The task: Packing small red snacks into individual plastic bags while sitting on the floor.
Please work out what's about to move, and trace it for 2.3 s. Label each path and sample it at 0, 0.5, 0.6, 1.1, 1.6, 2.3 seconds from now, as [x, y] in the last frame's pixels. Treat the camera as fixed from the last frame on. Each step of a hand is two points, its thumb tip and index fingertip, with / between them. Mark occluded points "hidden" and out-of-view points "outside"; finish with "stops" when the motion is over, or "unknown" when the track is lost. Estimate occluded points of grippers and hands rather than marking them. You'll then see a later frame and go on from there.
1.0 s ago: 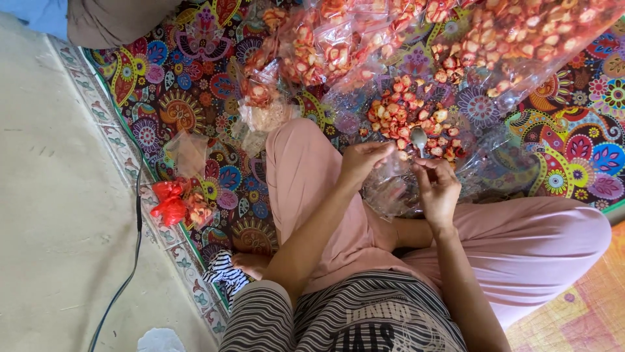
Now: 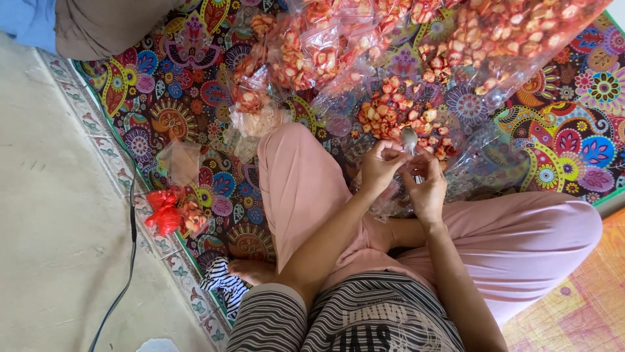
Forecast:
small clear plastic bag: [407, 156] [416, 153] [417, 152] [415, 156] [413, 157] [396, 149]
left hand: [411, 156]/[404, 147] [414, 163]/[410, 155] [414, 165]/[413, 157] [410, 160]/[408, 156] [414, 158]/[405, 161] [403, 133]/[395, 128]
right hand: [400, 170]/[419, 149] [423, 162]/[441, 146] [425, 161]/[441, 146] [411, 162]/[430, 146] [425, 160]/[420, 159] [399, 166]/[399, 159]

